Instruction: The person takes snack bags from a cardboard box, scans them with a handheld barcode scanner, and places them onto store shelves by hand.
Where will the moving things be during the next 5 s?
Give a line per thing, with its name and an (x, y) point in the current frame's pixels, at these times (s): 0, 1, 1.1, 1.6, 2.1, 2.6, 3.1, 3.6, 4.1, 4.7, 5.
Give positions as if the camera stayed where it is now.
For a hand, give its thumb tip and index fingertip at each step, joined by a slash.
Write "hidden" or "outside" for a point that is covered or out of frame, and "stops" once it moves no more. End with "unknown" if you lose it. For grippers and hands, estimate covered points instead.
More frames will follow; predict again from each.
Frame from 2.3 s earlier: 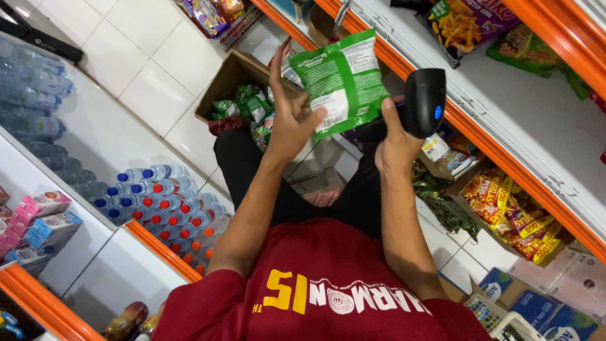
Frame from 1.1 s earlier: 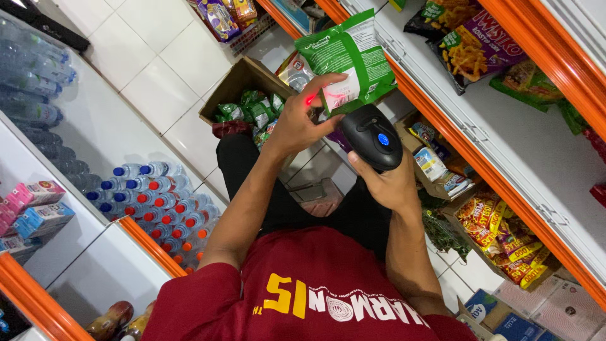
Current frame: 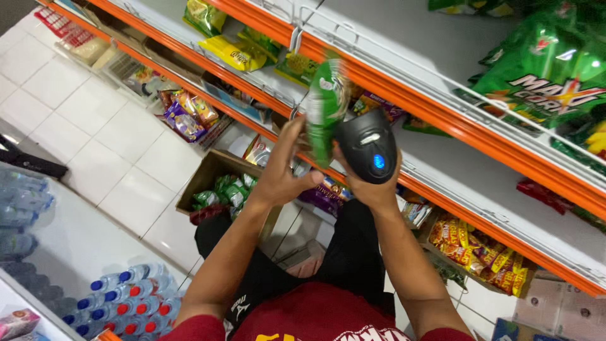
black handheld barcode scanner: (367, 147) (459, 56) (464, 46) (455, 43) (371, 97) (274, 186) (286, 202) (286, 204) (290, 182) (317, 150) (318, 142)
green Zakzaku snack bag: (327, 106) outside outside outside (446, 19) stops
green Zakzaku snack bag: hidden hidden hidden hidden hidden hidden (252, 197) (252, 197) (255, 186) (279, 175) (287, 176)
left hand: (329, 172)/(314, 112) (398, 19)/outside (397, 20)/(379, 8) (406, 11)/outside (312, 113)/(312, 95) (248, 200)/(237, 188) (263, 214)/(254, 211) (263, 205)/(256, 199) (254, 199)/(252, 196) (263, 198)/(246, 183) (266, 183)/(263, 181)
right hand: (335, 153)/(346, 138) (424, 65)/(436, 39) (429, 60)/(439, 36) (422, 56)/(429, 37) (343, 113)/(351, 105) (266, 199)/(271, 195) (280, 211)/(286, 209) (280, 211)/(284, 208) (281, 189)/(285, 184) (296, 166)/(303, 149) (301, 158)/(306, 145)

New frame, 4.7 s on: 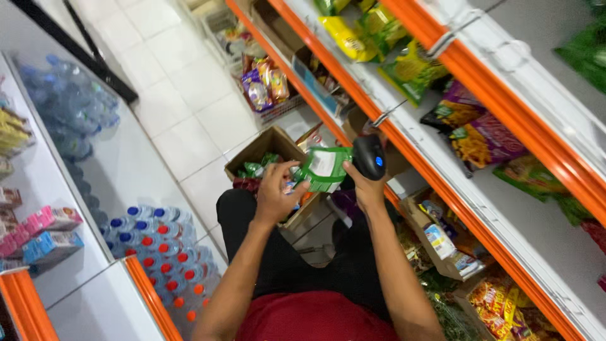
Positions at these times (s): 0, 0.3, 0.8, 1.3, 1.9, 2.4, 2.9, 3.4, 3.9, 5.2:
black handheld barcode scanner: (369, 157) (378, 149) (390, 153) (419, 141) (377, 161) (369, 163) (370, 166) (455, 140) (525, 173) (571, 130)
green Zakzaku snack bag: (325, 169) (334, 172) (345, 134) (369, 134) (354, 94) (357, 92) (360, 93) (383, 113) (470, 80) (566, 74)
left hand: (306, 184)/(295, 164) (316, 171)/(313, 169) (330, 162)/(326, 151) (349, 178)/(358, 138) (354, 141)/(348, 92) (359, 142)/(350, 95) (351, 142)/(347, 95) (359, 162)/(362, 119) (452, 127)/(447, 84) (532, 88)/(532, 48)
right hand: (344, 165)/(356, 152) (356, 159)/(364, 149) (365, 156)/(377, 142) (387, 148)/(403, 131) (358, 178)/(363, 161) (350, 183)/(355, 170) (352, 185)/(355, 172) (415, 149)/(444, 127) (467, 167)/(519, 131) (533, 134)/(543, 121)

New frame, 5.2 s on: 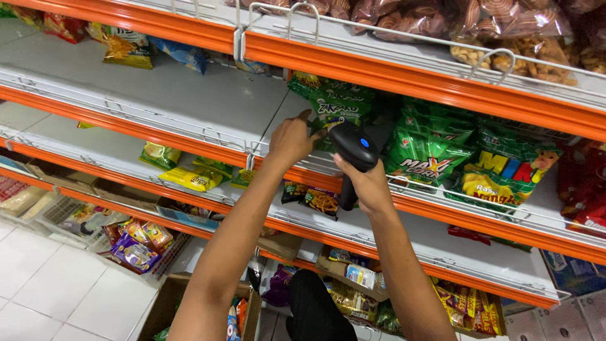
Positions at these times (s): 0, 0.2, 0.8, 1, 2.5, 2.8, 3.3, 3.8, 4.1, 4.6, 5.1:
black handheld barcode scanner: (353, 147) (349, 150) (252, 248) (250, 273) (249, 253) (254, 250) (267, 241) (270, 241) (268, 237) (276, 238) (264, 259)
green Zakzaku snack bag: hidden hidden hidden hidden (207, 275) (221, 276) (225, 276) (227, 278) (227, 275) (238, 276) (230, 269)
left hand: (325, 133)/(310, 112) (321, 143)/(305, 111) (219, 278)/(219, 277) (220, 302)/(215, 303) (214, 296)/(197, 284) (214, 289)/(188, 281) (226, 288)/(207, 273) (231, 291)/(209, 275) (225, 291)/(164, 275) (242, 298)/(226, 255) (237, 287)/(223, 254)
right hand: (337, 159)/(339, 149) (330, 162)/(333, 155) (246, 264)/(245, 256) (244, 285)/(249, 281) (241, 267)/(242, 259) (244, 275)/(243, 253) (254, 271)/(252, 240) (250, 265)/(252, 243) (251, 261)/(251, 241) (258, 263)/(258, 245) (249, 269)/(240, 249)

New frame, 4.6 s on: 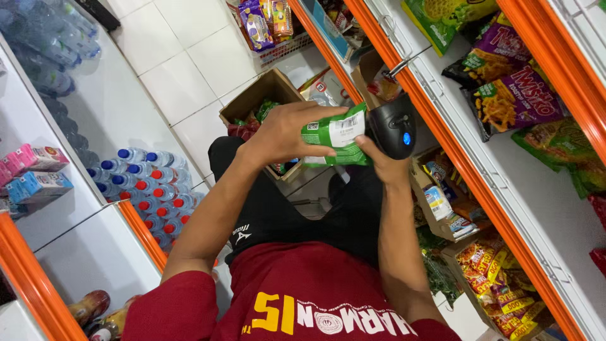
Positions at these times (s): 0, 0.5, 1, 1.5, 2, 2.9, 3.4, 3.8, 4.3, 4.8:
black handheld barcode scanner: (393, 128) (377, 140) (398, 121) (381, 104) (386, 105) (402, 108) (447, 125) (515, 144) outside outside
green Zakzaku snack bag: (336, 136) (338, 125) (340, 107) (335, 120) (318, 101) (333, 89) (392, 97) (479, 41) outside outside
left hand: (332, 160)/(346, 109) (332, 146)/(344, 106) (339, 135)/(338, 94) (317, 107)/(313, 101) (303, 109)/(306, 115) (317, 121)/(319, 110) (343, 131)/(355, 91) (444, 80)/(447, 45) outside outside
right hand: (357, 138)/(368, 120) (354, 139)/(362, 113) (356, 121)/(369, 104) (359, 116)/(371, 96) (362, 116)/(369, 106) (380, 118)/(392, 104) (408, 128)/(438, 106) (482, 128)/(532, 130) (596, 140)/outside (597, 117)/outside

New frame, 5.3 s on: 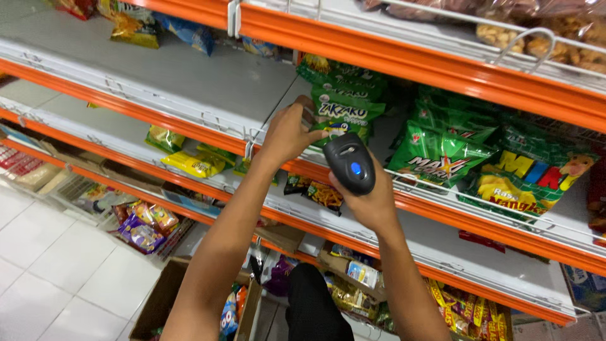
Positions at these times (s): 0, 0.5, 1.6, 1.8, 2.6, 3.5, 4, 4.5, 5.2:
black handheld barcode scanner: (350, 164) (283, 217) (255, 298) (256, 295) (251, 290) (240, 231) (263, 257) (253, 280) (298, 237)
green Zakzaku snack bag: (343, 119) (365, 123) stops
green Zakzaku snack bag: hidden hidden (199, 292) (199, 292) (192, 290) (209, 272) (202, 253) (202, 249) (251, 242)
left hand: (326, 135)/(312, 110) (241, 206)/(239, 202) (219, 303)/(212, 293) (220, 306)/(213, 299) (210, 298)/(202, 297) (211, 306)/(195, 272) (215, 287)/(195, 253) (221, 280)/(199, 248) (249, 284)/(235, 253)
right hand: (331, 174)/(344, 154) (270, 228)/(277, 199) (249, 308)/(251, 303) (250, 305)/(250, 303) (243, 302)/(246, 300) (231, 264)/(230, 238) (257, 275)/(259, 262) (247, 308)/(247, 292) (275, 258)/(284, 234)

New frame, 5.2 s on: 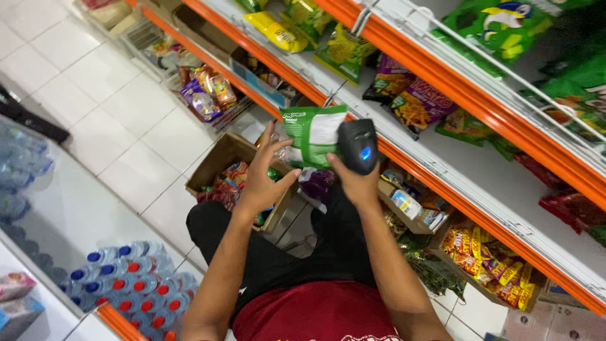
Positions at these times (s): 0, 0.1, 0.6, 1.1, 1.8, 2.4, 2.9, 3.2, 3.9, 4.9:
black handheld barcode scanner: (358, 146) (347, 157) (360, 150) (389, 158) (503, 111) (475, 108) (439, 139) (301, 163) (295, 202) (298, 199)
green Zakzaku snack bag: (312, 135) (313, 136) (315, 138) (352, 123) (503, 34) (496, 41) (506, 23) hidden hidden hidden
left hand: (300, 174)/(293, 143) (309, 174)/(293, 137) (304, 159)/(301, 138) (336, 143)/(331, 124) (464, 55)/(443, 28) (451, 68)/(435, 44) (401, 84)/(399, 37) (259, 160)/(255, 158) (264, 200)/(259, 195) (276, 191)/(271, 183)
right hand: (330, 159)/(343, 139) (324, 160)/(337, 147) (341, 163)/(348, 146) (362, 170)/(372, 153) (460, 118)/(477, 108) (438, 121)/(461, 102) (386, 139)/(426, 113) (293, 179)/(299, 172) (290, 210)/(291, 206) (294, 206)/(294, 207)

